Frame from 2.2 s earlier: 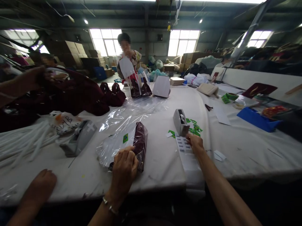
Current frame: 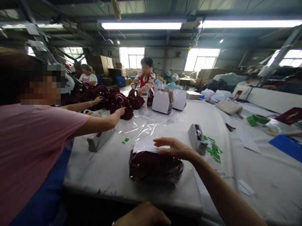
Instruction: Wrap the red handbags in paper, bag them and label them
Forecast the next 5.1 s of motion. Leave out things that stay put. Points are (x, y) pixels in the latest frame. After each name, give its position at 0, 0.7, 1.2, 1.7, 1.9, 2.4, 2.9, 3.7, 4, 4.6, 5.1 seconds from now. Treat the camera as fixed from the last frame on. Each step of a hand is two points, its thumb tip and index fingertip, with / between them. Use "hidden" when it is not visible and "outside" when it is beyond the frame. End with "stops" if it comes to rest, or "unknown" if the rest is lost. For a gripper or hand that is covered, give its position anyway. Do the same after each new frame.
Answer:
long white sheet of barcode labels: (208, 188) (208, 188) (208, 188) (208, 188) (208, 188) (217, 177) (215, 179) (225, 175) (222, 176) (213, 180) (210, 183)
left hand: outside (137, 164)/(139, 154) (146, 161)/(146, 149) (153, 161)/(153, 147) (153, 162)/(155, 151) (152, 165)/(154, 152) (204, 187)/(195, 173) (203, 163)/(200, 161) (201, 161)/(193, 155) (198, 165)/(197, 158) (198, 160)/(198, 161)
right hand: (159, 155)/(153, 142) (168, 173)/(162, 156) (162, 174)/(158, 148) (192, 148)/(190, 149) (186, 151)/(182, 151) (198, 155)/(193, 153) (208, 181)/(211, 171) (201, 161)/(198, 158) (202, 162)/(201, 161) stops

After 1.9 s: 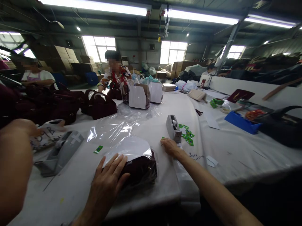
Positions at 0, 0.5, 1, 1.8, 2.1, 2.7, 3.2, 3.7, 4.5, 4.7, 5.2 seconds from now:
red handbag in white paper and clear bag: (131, 162) (128, 163) (125, 169) stops
long white sheet of barcode labels: (186, 176) (187, 172) (186, 173) (192, 169) (189, 170) (183, 176) (182, 180) (183, 185) stops
left hand: (126, 171)/(128, 157) (126, 174)/(127, 159) (181, 177)/(173, 165) (179, 152)/(177, 151) (178, 151)/(172, 146) (176, 154)/(175, 148) (175, 150)/(176, 151) (174, 154)/(174, 147) (174, 155)/(176, 149) stops
right hand: (165, 144)/(161, 145) (175, 146)/(171, 144) (185, 167)/(187, 156) (178, 151)/(175, 148) (178, 151)/(178, 150) (178, 152)/(178, 151) (177, 151)/(178, 151) (178, 153)/(178, 152) (179, 152)/(180, 155) (178, 152)/(180, 152) (178, 154)/(178, 153)

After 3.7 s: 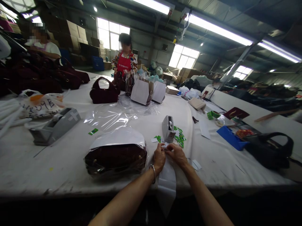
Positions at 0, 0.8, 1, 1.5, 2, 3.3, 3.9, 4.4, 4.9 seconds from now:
long white sheet of barcode labels: (167, 176) (166, 176) (166, 176) (166, 177) (167, 175) (168, 175) (168, 175) (172, 173) (166, 164)
small barcode label: hidden hidden hidden hidden hidden hidden (165, 145) (168, 148) (136, 137)
left hand: (164, 151)/(165, 145) (163, 152)/(167, 147) (163, 153)/(167, 147) (163, 154)/(166, 147) (163, 153)/(167, 143) (164, 149)/(167, 144) (165, 147)/(164, 143) (160, 147)/(161, 145) (138, 162)/(143, 154)
right hand: (167, 151)/(167, 150) (169, 150)/(169, 153) (168, 150)/(169, 150) (167, 152)/(167, 151) (166, 153)/(165, 148) (167, 151)/(168, 150) (167, 149)/(168, 150) (171, 149)/(170, 150) (134, 136)/(138, 137)

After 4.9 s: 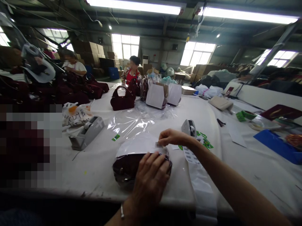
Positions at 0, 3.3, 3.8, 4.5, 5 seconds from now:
red handbag in white paper and clear bag: (141, 160) (247, 151) stops
red handbag in white paper and clear bag: (156, 95) (156, 95) (156, 95) (158, 88) (164, 129)
right hand: (157, 144)/(160, 144) (208, 120)/(212, 115) (163, 88)/(172, 87) (168, 71)/(169, 75) unknown

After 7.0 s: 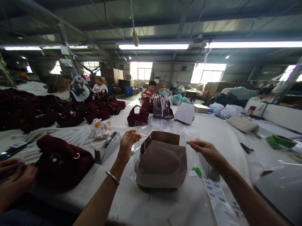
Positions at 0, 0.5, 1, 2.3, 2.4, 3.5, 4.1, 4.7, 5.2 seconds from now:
red handbag in white paper and clear bag: (161, 161) (161, 157) (162, 157) (157, 159) (155, 159) hidden (160, 139) (153, 170) (160, 166)
left hand: (136, 132)/(135, 132) (131, 126)/(131, 130) (133, 127)/(135, 130) (137, 128)/(138, 131) (137, 129)/(138, 132) (161, 157)/(155, 136) (183, 215)/(165, 155) (135, 149)/(132, 139) (136, 130)/(135, 128)
right hand: (190, 144)/(188, 143) (194, 134)/(198, 132) (196, 133)/(199, 135) (156, 136)/(158, 137) (156, 135)/(158, 138) unknown

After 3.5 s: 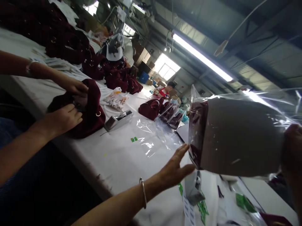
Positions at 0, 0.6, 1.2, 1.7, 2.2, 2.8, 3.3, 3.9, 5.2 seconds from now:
red handbag in white paper and clear bag: hidden (251, 168) (172, 172) (172, 171) (175, 169) (175, 170) (175, 171) (183, 150) (159, 172)
left hand: (194, 169)/(188, 145) outside/(210, 173) (164, 144)/(162, 133) (169, 127)/(164, 123) (170, 125)/(165, 125) (170, 137)/(166, 134) (172, 139)/(169, 135) (173, 131)/(169, 133) (132, 196)/(139, 192)

